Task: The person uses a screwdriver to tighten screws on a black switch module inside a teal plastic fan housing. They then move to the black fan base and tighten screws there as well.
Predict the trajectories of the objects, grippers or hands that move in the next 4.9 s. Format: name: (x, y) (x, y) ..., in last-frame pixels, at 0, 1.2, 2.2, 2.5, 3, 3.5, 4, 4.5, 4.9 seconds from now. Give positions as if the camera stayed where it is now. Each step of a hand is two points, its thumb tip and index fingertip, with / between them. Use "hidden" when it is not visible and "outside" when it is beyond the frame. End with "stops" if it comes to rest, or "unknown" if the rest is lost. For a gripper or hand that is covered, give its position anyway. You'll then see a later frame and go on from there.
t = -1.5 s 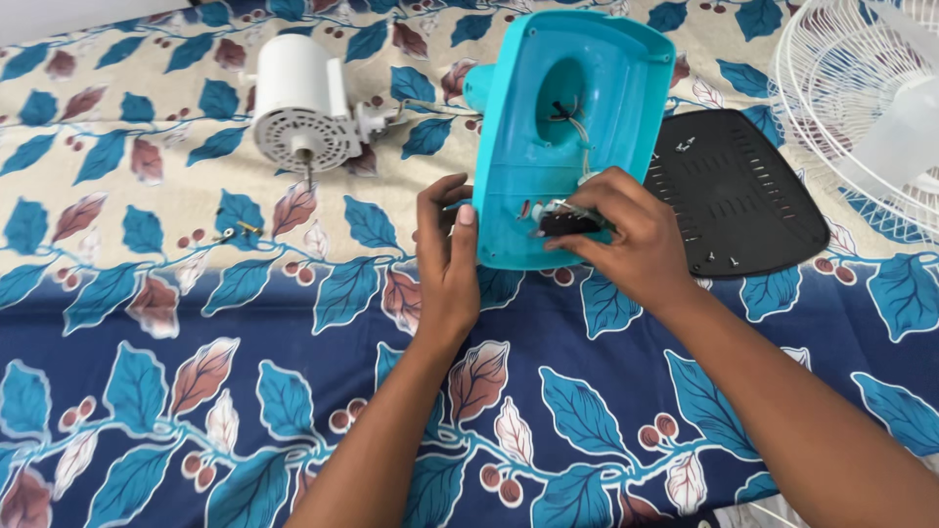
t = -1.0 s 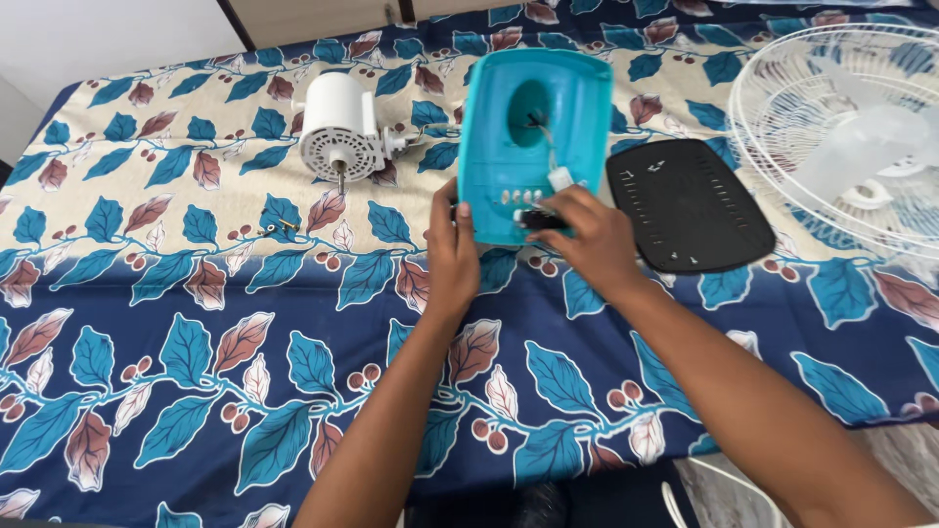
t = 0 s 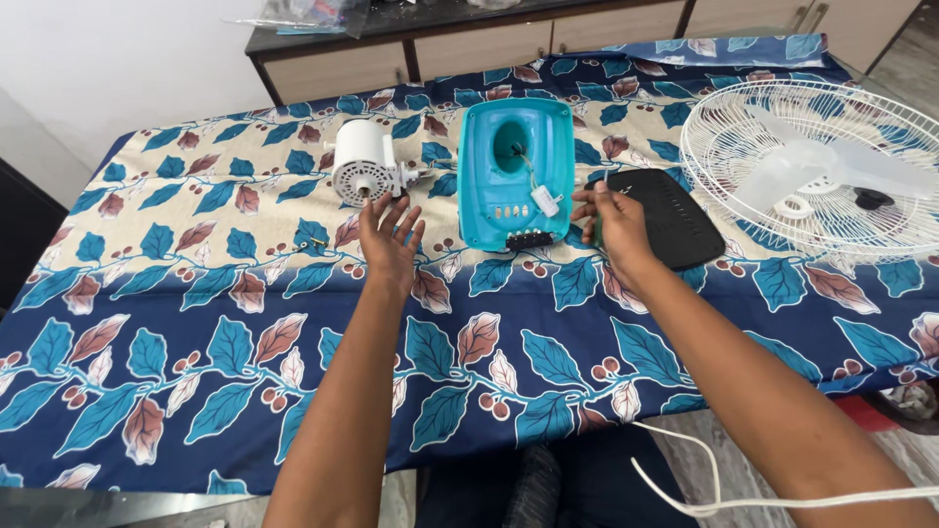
teal plastic fan housing: (515, 173) (494, 138) (501, 149) stops
black switch module: (528, 239) (497, 204) stops
left hand: (366, 204)/(390, 196) (451, 184)/(449, 175) (465, 199)/(454, 185) (472, 208)/(456, 188) (477, 215)/(463, 194) stops
right hand: (599, 182)/(572, 198) (506, 222)/(499, 196) (497, 211)/(503, 191) (498, 210)/(503, 190) (500, 216)/(503, 193) (501, 213)/(505, 193) (501, 213)/(504, 193) (524, 208)/(533, 184) (528, 210)/(531, 187)

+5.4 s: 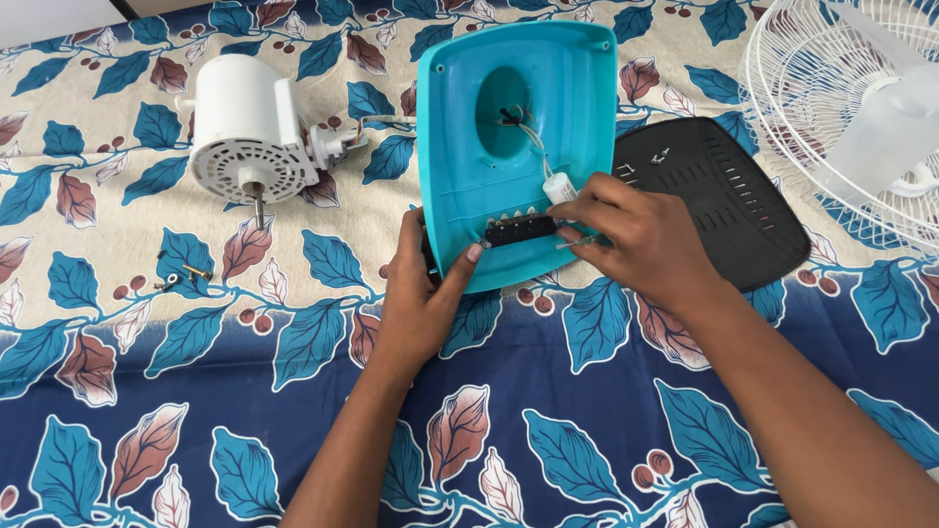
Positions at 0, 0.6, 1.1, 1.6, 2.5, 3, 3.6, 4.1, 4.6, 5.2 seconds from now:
green-handled screwdriver: (590, 241) (587, 242) (586, 242) (576, 249) (745, 254) (718, 258) (714, 253) (747, 255) (737, 263) (724, 261)
right hand: (564, 248)/(556, 217) (565, 237)/(557, 218) (565, 234)/(554, 217) (543, 257)/(537, 213) (708, 278)/(706, 259) (703, 273)/(701, 259) (706, 271)/(682, 246) (726, 278)/(721, 259) (708, 283)/(716, 266) (706, 273)/(709, 255)

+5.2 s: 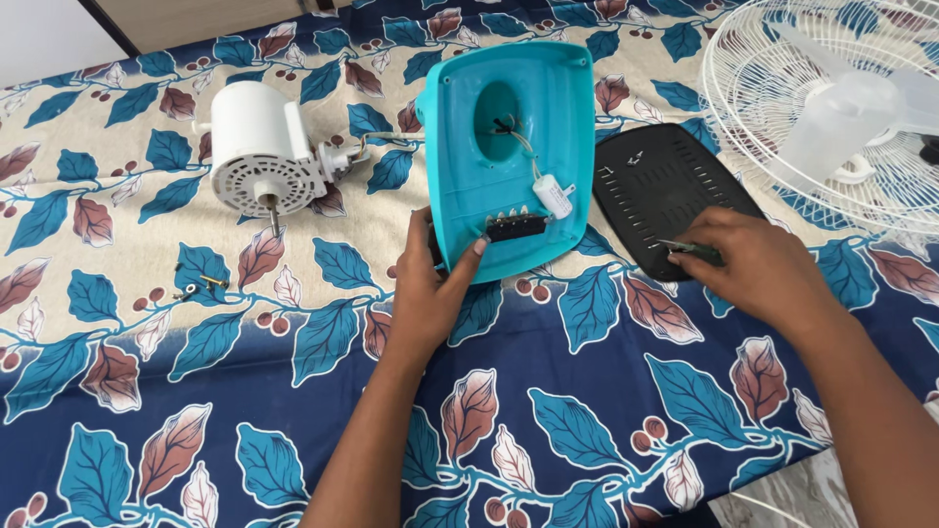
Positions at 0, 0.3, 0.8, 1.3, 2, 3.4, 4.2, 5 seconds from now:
black switch module: (515, 227) (515, 228) (510, 228) (498, 224) stops
green-handled screwdriver: (695, 251) (685, 248) (546, 221) (532, 251) stops
right hand: (680, 262)/(682, 247) (678, 261)/(680, 246) (509, 231)/(504, 219) (492, 253)/(488, 239) (486, 249)/(485, 236) stops

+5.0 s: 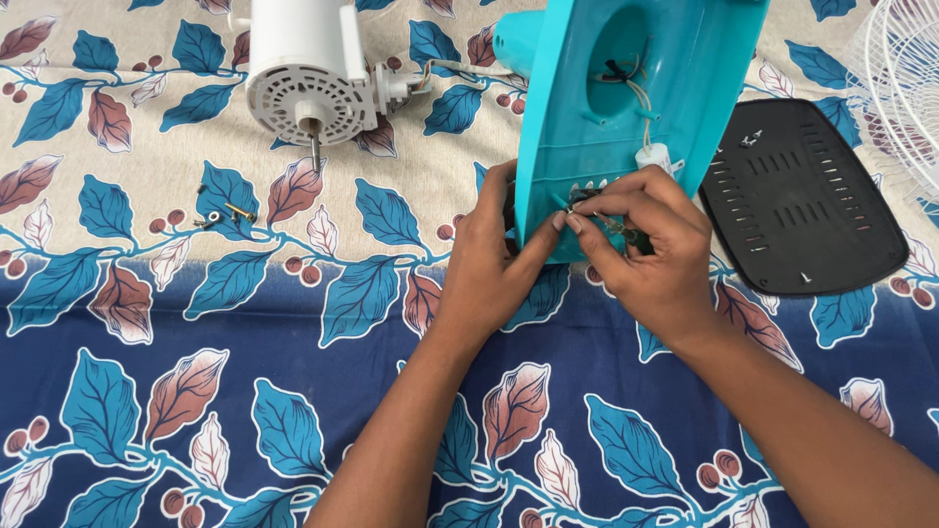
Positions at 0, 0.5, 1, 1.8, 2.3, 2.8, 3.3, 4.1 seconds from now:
green-handled screwdriver: (632, 235) (632, 236) (634, 233) (634, 232) (617, 200) (659, 235) (647, 243) (630, 245)
right hand: (576, 222)/(582, 207) (573, 225)/(579, 206) (575, 221)/(582, 205) (575, 224)/(583, 206) (623, 218)/(623, 205) (636, 234)/(635, 221) (627, 244)/(627, 232) (607, 245)/(611, 229)

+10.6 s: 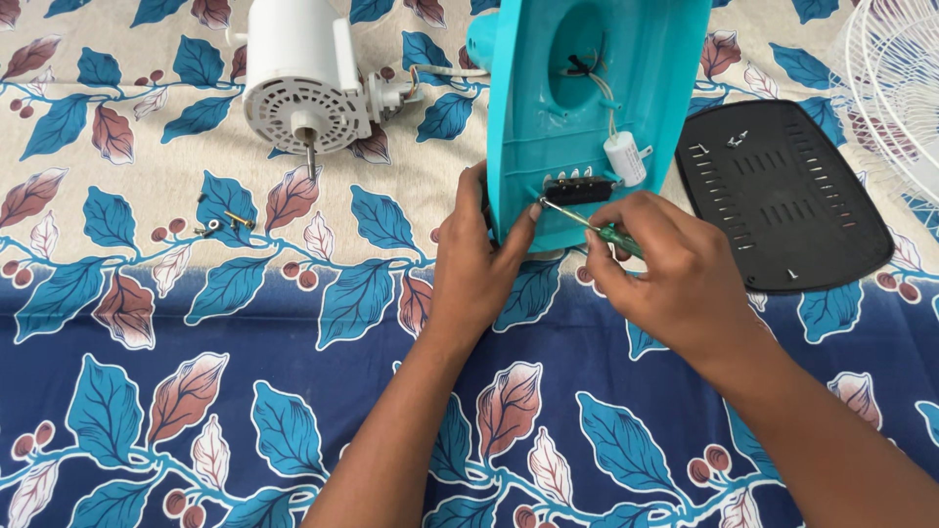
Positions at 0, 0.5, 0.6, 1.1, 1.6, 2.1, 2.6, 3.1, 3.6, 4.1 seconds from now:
right hand: (589, 240)/(600, 222) (587, 234)/(594, 222) (589, 232)/(593, 222) (592, 230)/(595, 216) (579, 240)/(583, 231) (581, 241)/(584, 222) (579, 241)/(580, 224) (580, 244)/(588, 220) (587, 234)/(586, 217) (580, 232)/(581, 216)

